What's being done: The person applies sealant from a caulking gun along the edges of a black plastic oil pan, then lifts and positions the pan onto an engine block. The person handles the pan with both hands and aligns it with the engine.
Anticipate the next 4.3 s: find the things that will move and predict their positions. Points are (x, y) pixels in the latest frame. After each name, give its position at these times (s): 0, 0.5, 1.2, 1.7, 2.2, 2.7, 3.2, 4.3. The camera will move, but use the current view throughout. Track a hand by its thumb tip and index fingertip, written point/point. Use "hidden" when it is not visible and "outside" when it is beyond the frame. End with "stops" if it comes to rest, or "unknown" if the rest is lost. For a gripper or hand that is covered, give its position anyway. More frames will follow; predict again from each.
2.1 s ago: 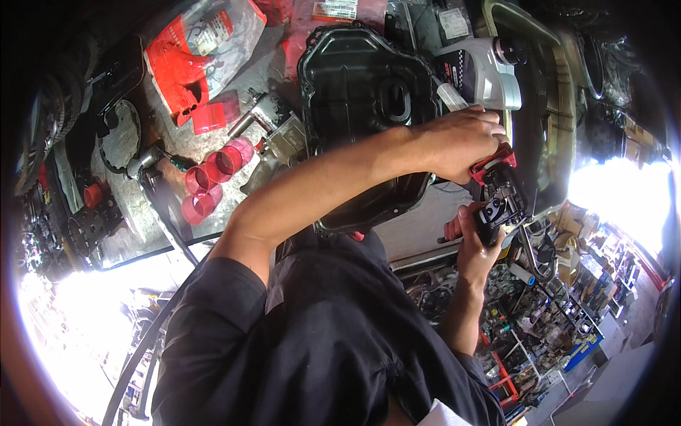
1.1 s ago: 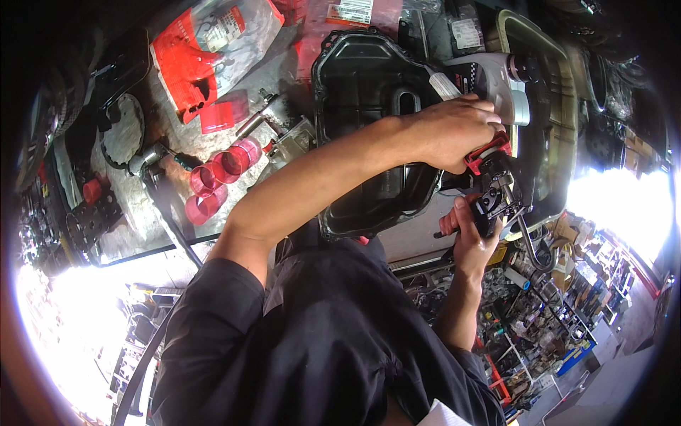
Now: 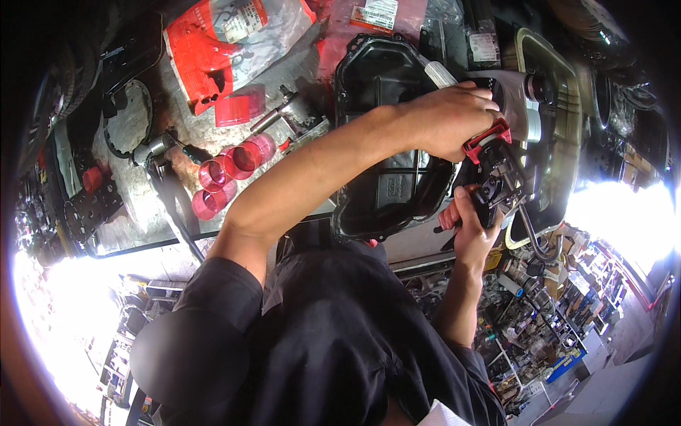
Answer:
caulking gun with sealant tube: (486, 141) (481, 128) (474, 123) (463, 119) (456, 124) (451, 136) (447, 148) (441, 189)
left hand: (460, 145)/(489, 129) (452, 137)/(486, 118) (448, 129)/(477, 114) (438, 123)/(456, 109) (424, 130)/(454, 108) (422, 144)/(445, 119) (417, 155)/(441, 130) (417, 196)/(440, 167)
right hand: (458, 189)/(464, 188) (454, 177)/(458, 178) (448, 175)/(452, 172) (439, 174)/(443, 170) (434, 182)/(438, 178) (431, 194)/(433, 191) (432, 206)/(434, 201) (428, 242)/(435, 242)

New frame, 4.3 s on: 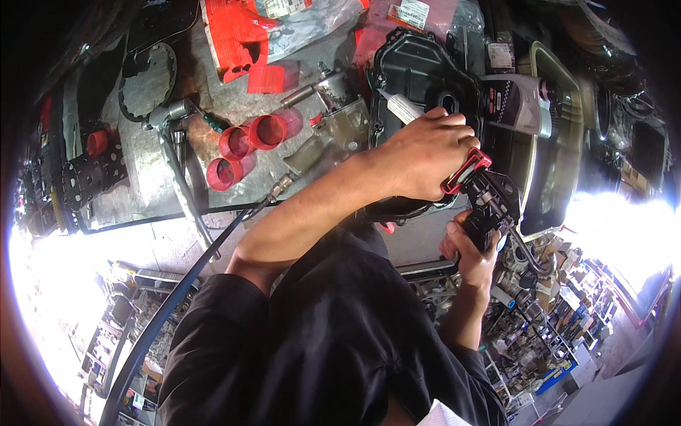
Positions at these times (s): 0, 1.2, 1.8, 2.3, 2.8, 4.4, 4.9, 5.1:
caulking gun with sealant tube: (466, 173) (455, 210) (454, 230) (461, 293) (457, 312) (454, 290) stops
left hand: (444, 178)/(466, 151) (430, 216)/(455, 192) (435, 238)/(455, 214) (451, 295)/(462, 283) (447, 318)/(456, 311) (440, 291)/(459, 287) (440, 292)/(453, 284) (441, 292)/(454, 284)
right hand: (451, 224)/(457, 225) (438, 257)/(446, 260) (433, 287)/(443, 262) (467, 344)/(449, 320) (456, 347)/(445, 323) (432, 306)/(440, 297) stops

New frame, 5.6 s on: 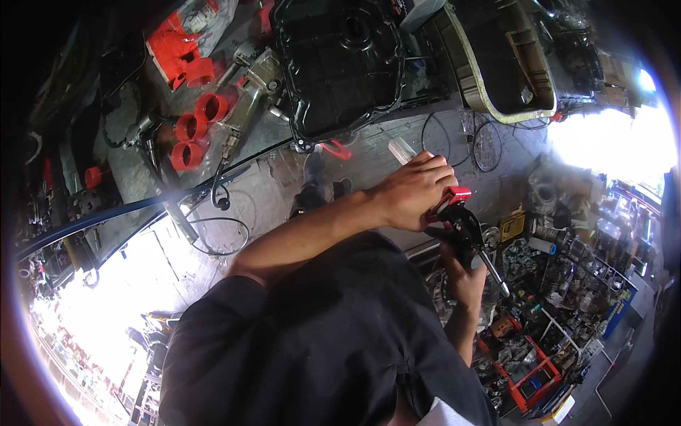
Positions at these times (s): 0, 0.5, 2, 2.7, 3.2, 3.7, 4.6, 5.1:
caulking gun with sealant tube: (449, 203) (456, 209) (440, 199) (438, 198) (450, 189) (458, 180) (474, 194) (478, 203)
left hand: (430, 211)/(449, 194) (445, 218)/(458, 199) (422, 209)/(443, 192) (416, 209)/(440, 191) (430, 203)/(454, 184) (441, 193)/(462, 175) (457, 211)/(473, 190) (465, 215)/(479, 192)
right hand: (442, 248)/(445, 242) (436, 258)/(439, 234) (425, 246)/(426, 242) (423, 252)/(425, 248) (431, 244)/(435, 233) (440, 235)/(442, 226) (494, 270)/(469, 227) (498, 269)/(468, 232)

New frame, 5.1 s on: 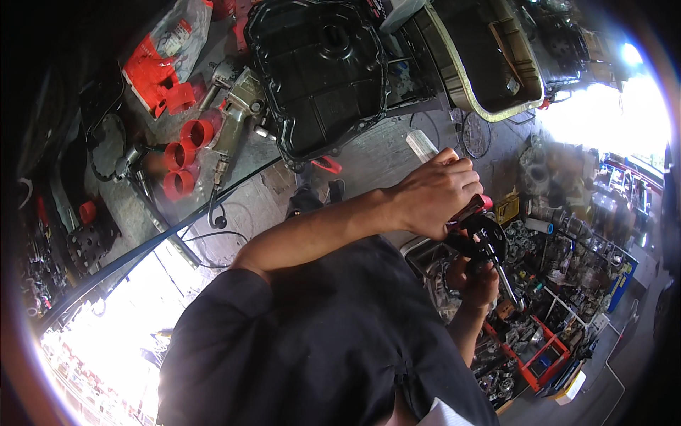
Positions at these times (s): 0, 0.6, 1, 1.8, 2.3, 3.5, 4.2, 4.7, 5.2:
caulking gun with sealant tube: (470, 211) (462, 191) (415, 150) (386, 122) stops
left hand: (459, 221)/(471, 197) (444, 209)/(464, 185) (403, 176)/(404, 141) (380, 202)/(378, 186) (401, 203)/(407, 192) (431, 307)/(434, 306) (428, 323)/(426, 321) (433, 345)/(432, 344) (423, 371)/(422, 369)
right hand: (494, 268)/(463, 231) (469, 257)/(460, 244) (419, 173)/(425, 185) (387, 136)/(392, 142) (408, 224)/(406, 223) (441, 322)/(458, 319) (401, 350)/(401, 351) (395, 374)/(399, 373) (373, 389)/(372, 388)

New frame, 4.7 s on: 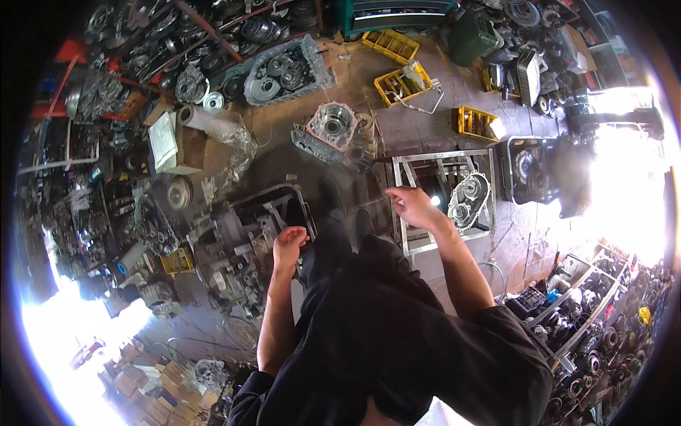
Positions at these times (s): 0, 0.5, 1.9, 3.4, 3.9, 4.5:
yellow parts tray with metal pipe and bolts: (403, 84) (403, 84) (403, 90) (328, 209) (342, 216) (332, 227)
left hand: (304, 228)/(305, 226) (313, 127)/(315, 127) (377, 105)/(377, 110) (342, 252)/(346, 246) (352, 246)/(355, 242) (349, 225)/(351, 226)
right hand: (398, 204)/(387, 192) (449, 171)/(448, 172) (427, 80)/(428, 83) (322, 159)/(320, 156) (335, 179)/(336, 180) (353, 189)/(356, 188)

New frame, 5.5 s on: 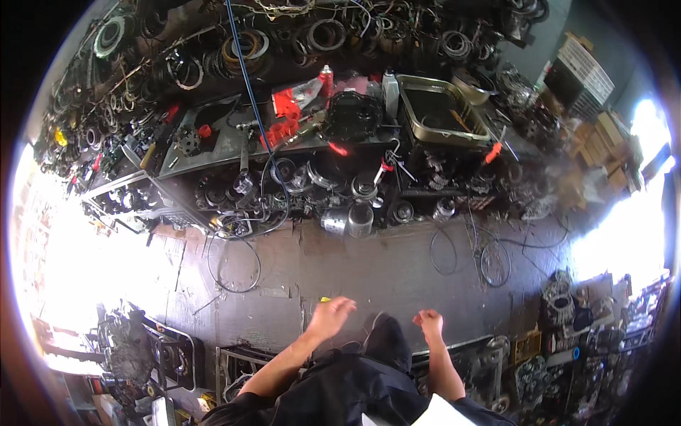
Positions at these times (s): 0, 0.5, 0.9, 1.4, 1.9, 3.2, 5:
black oil pan: (352, 115) (352, 115) (352, 115) (345, 114) (342, 118) (335, 116) (621, 232)
left hand: (346, 306)/(352, 307) (329, 252)/(326, 242) (319, 179)/(310, 170) (330, 168)/(321, 159) (323, 169)/(319, 164) (316, 161)/(307, 157) (595, 226)/(603, 248)
right hand: (421, 309)/(419, 313) (407, 228)/(405, 220) (383, 146)/(384, 137) (381, 138)/(381, 129) (379, 140)/(378, 131) (380, 125)/(378, 119) unknown

